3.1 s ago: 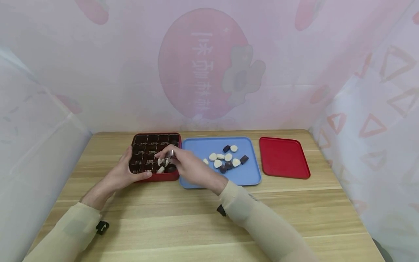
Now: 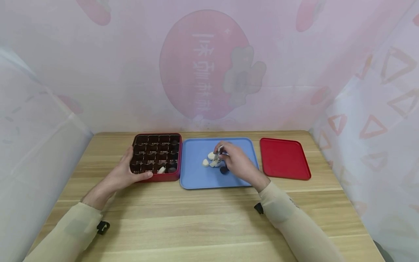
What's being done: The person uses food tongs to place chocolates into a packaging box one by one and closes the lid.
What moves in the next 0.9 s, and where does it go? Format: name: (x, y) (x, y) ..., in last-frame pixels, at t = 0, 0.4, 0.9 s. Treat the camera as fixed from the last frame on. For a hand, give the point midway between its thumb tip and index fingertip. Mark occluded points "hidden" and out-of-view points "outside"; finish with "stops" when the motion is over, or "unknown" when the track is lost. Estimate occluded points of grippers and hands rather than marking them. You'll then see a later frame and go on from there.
small metal food tongs: (218, 155) (215, 155) (209, 154)
white heart-shaped chocolate: (215, 163) (212, 165) (206, 164)
right hand: (211, 154) (208, 154) (203, 153)

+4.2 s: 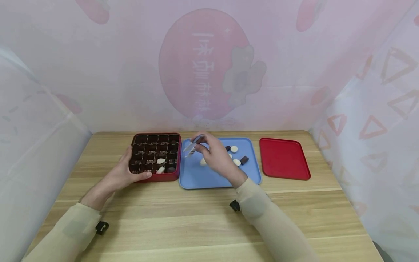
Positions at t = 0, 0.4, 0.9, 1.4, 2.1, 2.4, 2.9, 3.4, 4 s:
small metal food tongs: (192, 145) (202, 147) (205, 149) (203, 151) (203, 151) (203, 151) (203, 150) (199, 145) (189, 136)
white rounded chocolate: (203, 162) (203, 162) (203, 162) (203, 162) (203, 162) (204, 162) (203, 161) (197, 156) (185, 146)
right hand: (187, 144) (196, 144) (198, 144) (195, 148) (196, 152) (196, 152) (196, 152) (193, 147) (182, 138)

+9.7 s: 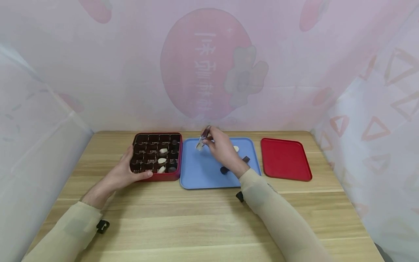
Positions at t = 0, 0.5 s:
small metal food tongs: (204, 136) (191, 129)
white teardrop chocolate: (200, 146) (187, 138)
right hand: (197, 137) (184, 131)

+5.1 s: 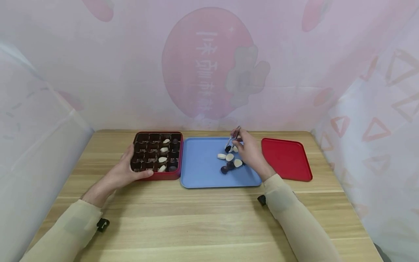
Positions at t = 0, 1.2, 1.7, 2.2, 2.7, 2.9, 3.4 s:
small metal food tongs: (233, 138) (219, 136) (204, 136) (184, 141) (163, 148) (156, 151) (150, 153)
dark oblong chocolate: (228, 148) (212, 144) (197, 143) (178, 148) (159, 155) (153, 159) (148, 164)
right hand: (226, 137) (211, 136) (196, 137) (177, 141) (157, 148) (151, 151) (144, 154)

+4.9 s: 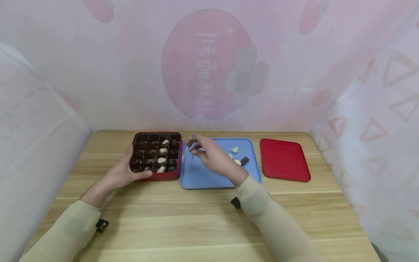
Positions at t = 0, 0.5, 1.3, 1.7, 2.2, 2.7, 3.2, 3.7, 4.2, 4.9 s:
small metal food tongs: (190, 148) (208, 149) (222, 158) (223, 160) (224, 162) (217, 156) (204, 152) (187, 146) (168, 145) (154, 149)
dark round chocolate: hidden (223, 171) (223, 171) (224, 172) (224, 174) (214, 167) (198, 161) (179, 155) (160, 154) (148, 158)
right hand: (183, 148) (201, 150) (214, 157) (215, 160) (217, 161) (209, 157) (197, 152) (179, 146) (163, 145) (149, 148)

